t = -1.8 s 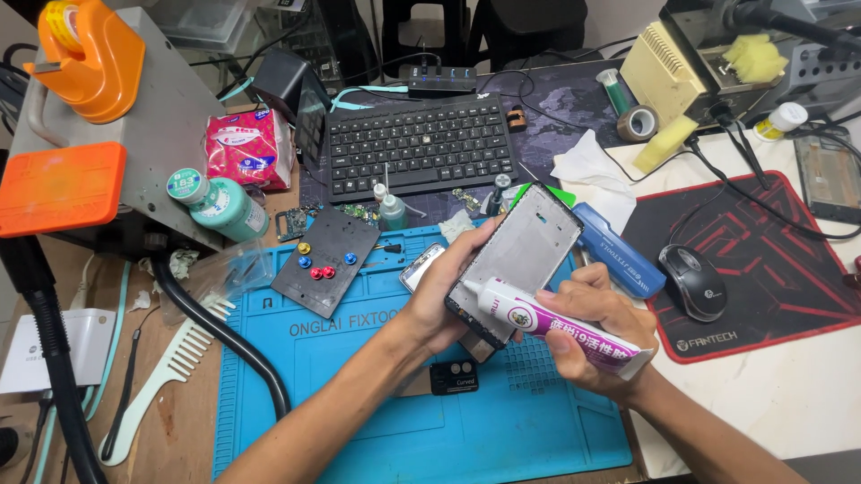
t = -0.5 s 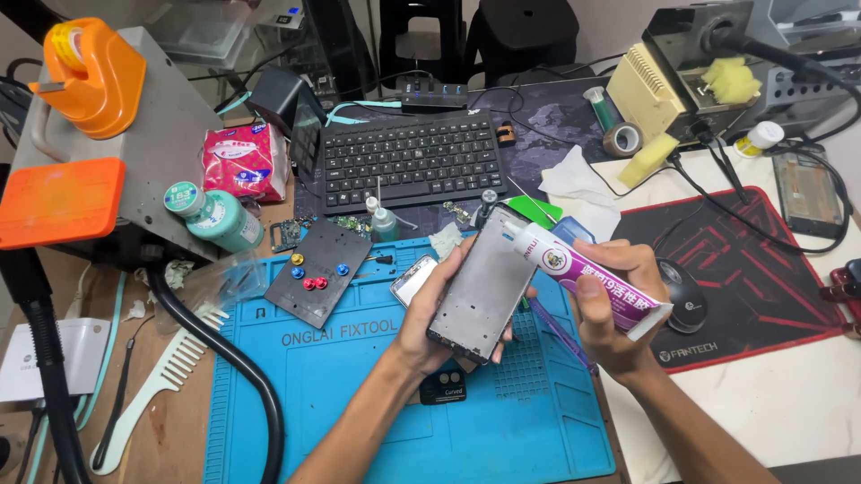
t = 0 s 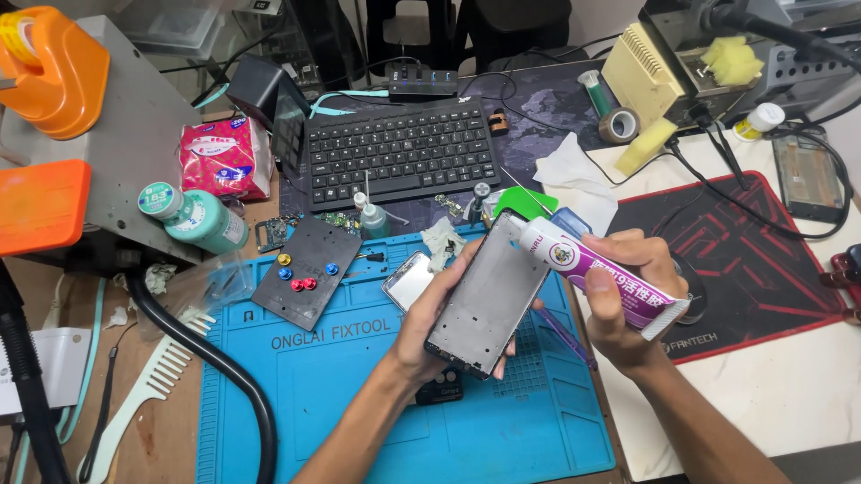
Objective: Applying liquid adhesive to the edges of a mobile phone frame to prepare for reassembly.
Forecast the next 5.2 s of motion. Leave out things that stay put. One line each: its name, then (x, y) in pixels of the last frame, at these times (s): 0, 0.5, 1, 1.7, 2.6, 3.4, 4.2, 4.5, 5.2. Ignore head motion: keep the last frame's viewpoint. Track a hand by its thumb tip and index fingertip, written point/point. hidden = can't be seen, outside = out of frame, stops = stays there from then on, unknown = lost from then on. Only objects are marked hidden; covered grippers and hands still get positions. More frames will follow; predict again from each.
left hand: (459, 259)/(513, 234) (463, 252)/(538, 272) (464, 256)/(536, 261) (463, 260)/(521, 243) (459, 263)/(512, 238) (460, 265)/(510, 240) (460, 261)/(513, 238) (463, 263)/(514, 242) (468, 276)/(511, 246)
right hand: (602, 267)/(601, 254) (597, 265)/(596, 252) (595, 267)/(595, 252) (591, 270)/(592, 256) (585, 274)/(584, 261) (588, 271)/(588, 254) (583, 278)/(582, 264) stops

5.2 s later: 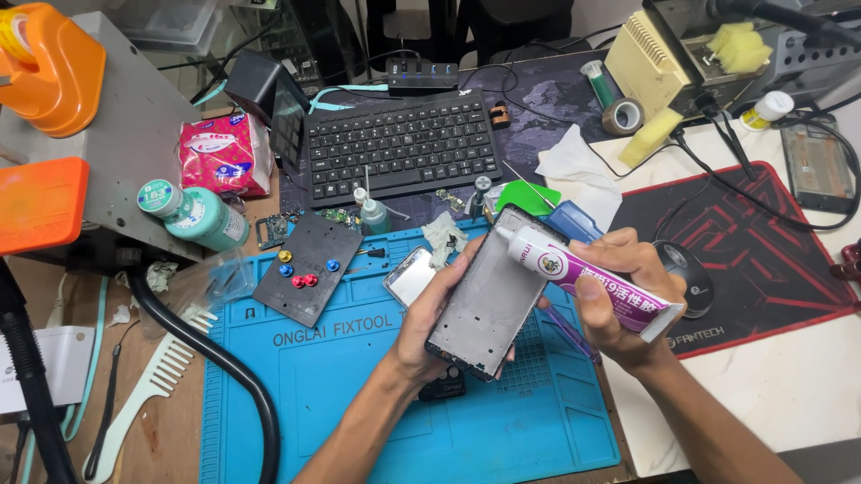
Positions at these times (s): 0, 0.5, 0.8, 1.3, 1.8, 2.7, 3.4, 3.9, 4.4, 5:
purple and white glue tube: (593, 282) (591, 283) (592, 283) (590, 286) (590, 287) (592, 285) (596, 280) (590, 289) (581, 299) (578, 300)
right hand: (583, 277)/(581, 261) (582, 277)/(581, 261) (583, 279)/(580, 260) (580, 280)/(578, 261) (581, 281)/(576, 260) (582, 279)/(580, 260) (586, 276)/(587, 261) (579, 283)/(577, 264) (568, 292)/(566, 270) (564, 294)/(561, 272)

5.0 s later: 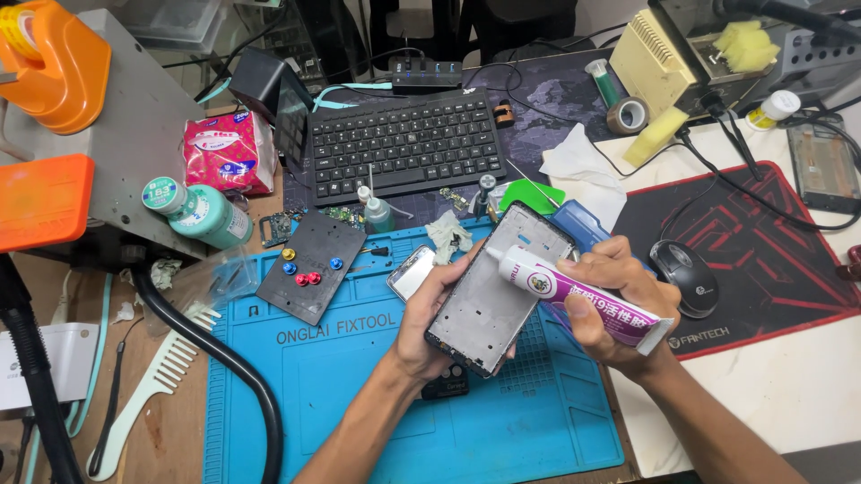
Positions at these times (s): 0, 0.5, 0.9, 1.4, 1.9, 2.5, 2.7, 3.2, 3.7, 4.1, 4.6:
right hand: (568, 292)/(566, 271) (570, 290)/(569, 270) (576, 289)/(574, 267) (573, 289)/(571, 267) (586, 280)/(583, 262) (585, 285)/(583, 263) (582, 283)/(581, 264) (577, 289)/(575, 269) (579, 289)/(577, 267) stops

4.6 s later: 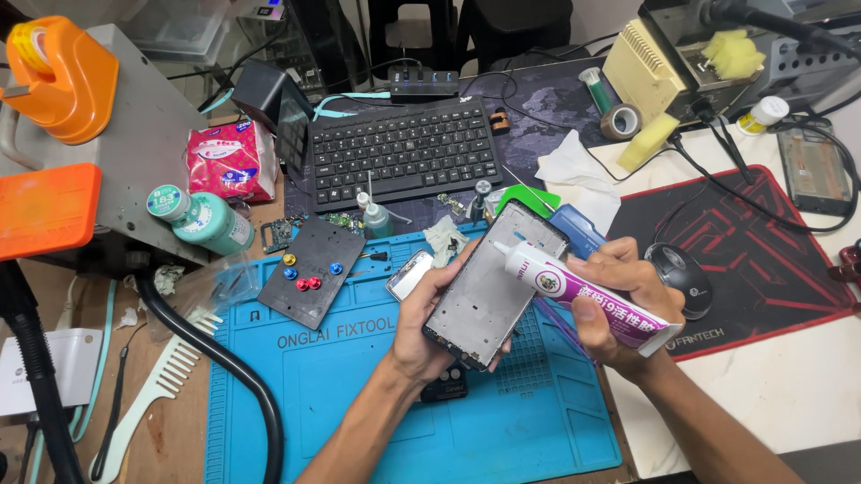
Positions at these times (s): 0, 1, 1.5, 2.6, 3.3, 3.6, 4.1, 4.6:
purple and white glue tube: (589, 297) (589, 286) (587, 288) (552, 328) (535, 336) (536, 336) (536, 335) (570, 311)
right hand: (575, 295)/(575, 270) (578, 280)/(577, 259) (577, 282)/(575, 262) (531, 326)/(531, 305) (521, 335)/(519, 308) (519, 338)/(521, 311) (520, 335)/(521, 308) (550, 310)/(555, 286)

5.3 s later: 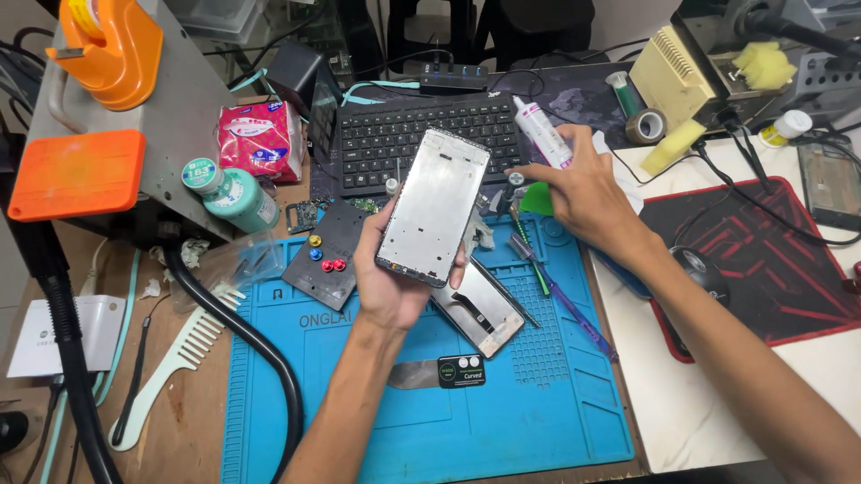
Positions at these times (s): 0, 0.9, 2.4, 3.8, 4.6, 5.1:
gray phone frame with black edges: (433, 207) (404, 194) (502, 234) (533, 258) stops
purple and white glue tube: (549, 142) (604, 148) (585, 274) (578, 322) stops
left hand: (393, 204)/(449, 201) (363, 193)/(416, 184) (460, 219)/(489, 191) (500, 238)/(532, 213) stops
right hand: (553, 177)/(518, 168) (593, 167)/(601, 108) (596, 278)/(592, 244) (568, 330)/(574, 306) (572, 325)/(578, 303) (575, 321)/(579, 303)

